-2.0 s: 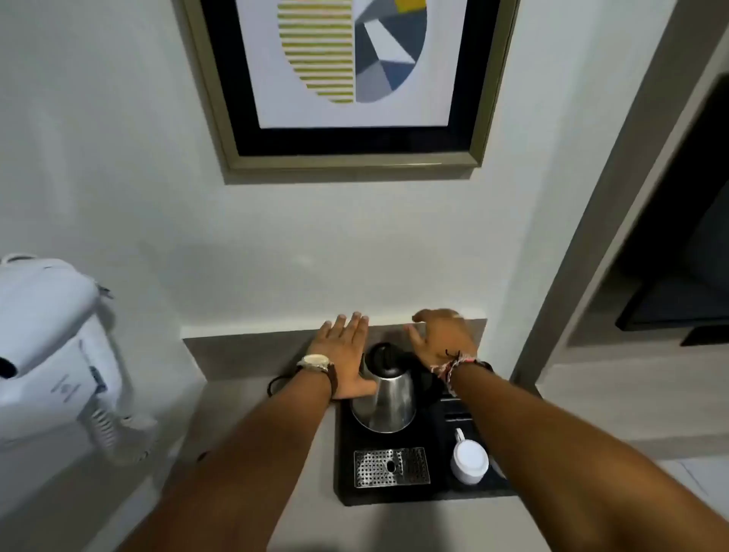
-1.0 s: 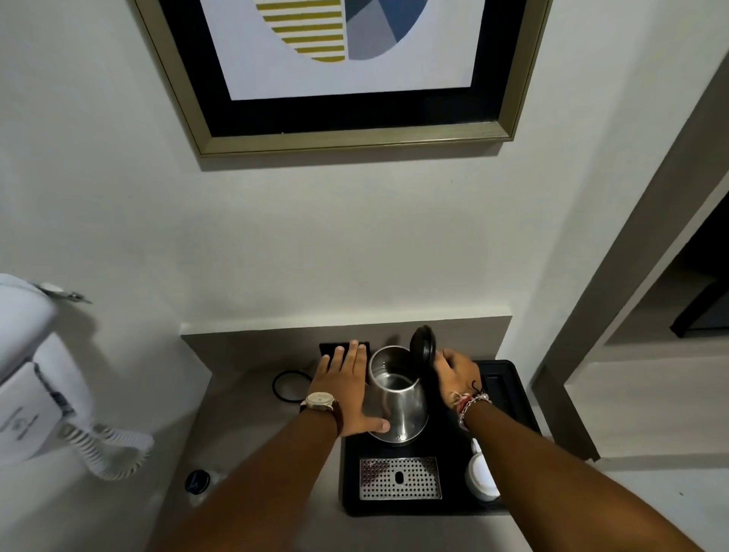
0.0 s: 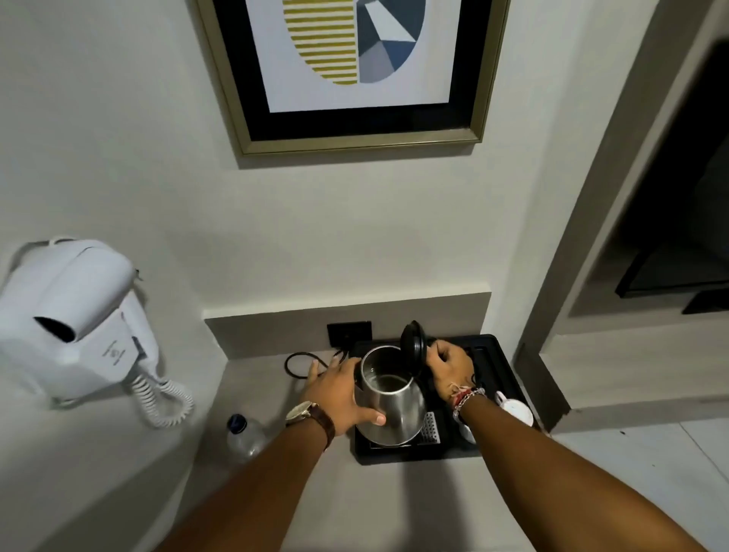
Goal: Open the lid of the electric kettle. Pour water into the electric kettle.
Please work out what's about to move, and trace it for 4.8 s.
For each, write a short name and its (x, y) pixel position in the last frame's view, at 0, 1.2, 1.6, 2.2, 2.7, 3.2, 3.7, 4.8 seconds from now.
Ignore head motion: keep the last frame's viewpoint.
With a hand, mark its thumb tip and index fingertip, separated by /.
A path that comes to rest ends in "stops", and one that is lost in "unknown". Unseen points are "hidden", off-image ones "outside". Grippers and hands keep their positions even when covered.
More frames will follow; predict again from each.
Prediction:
steel electric kettle with black lid: (391, 398) (348, 517) (338, 519) (339, 516) (338, 510) stops
clear plastic water bottle: (248, 442) (248, 442) (248, 442) (248, 442) (248, 442) (248, 442) (280, 449) (283, 464)
dark blue bottle cap: (237, 423) (237, 423) (237, 423) (237, 420) (268, 468) (299, 516) stops
left hand: (389, 419)/(363, 360) (338, 550)/(325, 464) outside/(276, 466) (238, 422)/(241, 410) (283, 523)/(291, 500) (281, 474)/(219, 464) (279, 481)/(289, 432) (286, 484)/(297, 442)
right hand: (423, 345)/(437, 367) (386, 477)/(389, 478) (330, 520)/(386, 456) (333, 515)/(381, 467) stops

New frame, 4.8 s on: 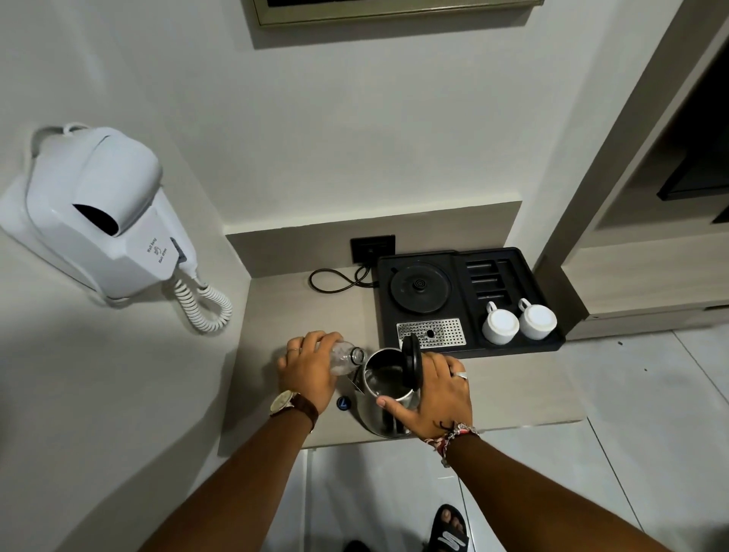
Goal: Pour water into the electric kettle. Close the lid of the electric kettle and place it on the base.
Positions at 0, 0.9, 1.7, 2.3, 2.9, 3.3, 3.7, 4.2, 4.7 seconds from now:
clear plastic water bottle: (327, 359) (301, 365) stops
dark blue bottle cap: (344, 403) (344, 402) (275, 340) (289, 342) stops
left hand: (330, 376)/(337, 340) (346, 414)/(341, 394) (283, 350)/(277, 331) (286, 348)/(292, 335) (406, 383)/(410, 335) (395, 405)/(394, 347) (385, 417)/(378, 336) (392, 427)/(374, 336) (393, 422)/(382, 336)
right hand: (381, 395)/(415, 361) (382, 395)/(417, 360) (391, 409)/(428, 356) stops

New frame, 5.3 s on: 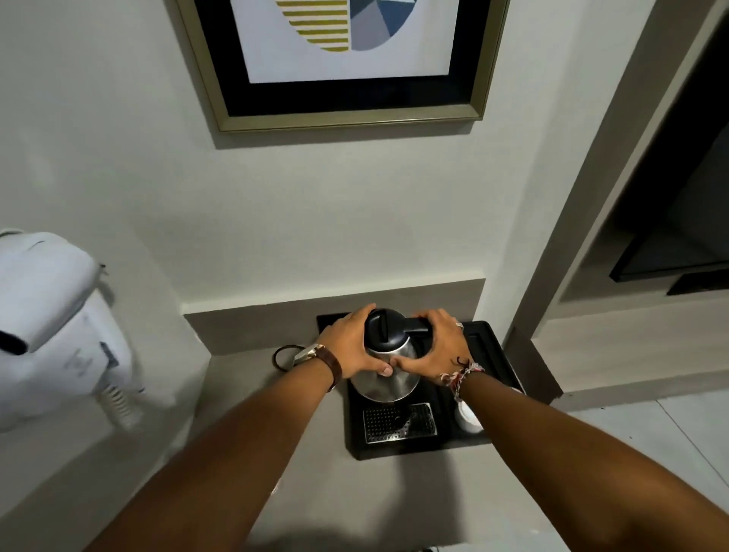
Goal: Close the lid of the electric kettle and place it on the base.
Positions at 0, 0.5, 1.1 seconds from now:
left hand: (395, 376)/(373, 305) (404, 356)/(379, 303) (423, 315)/(396, 291)
right hand: (393, 360)/(414, 323) (401, 344)/(412, 313) (433, 352)/(437, 304)

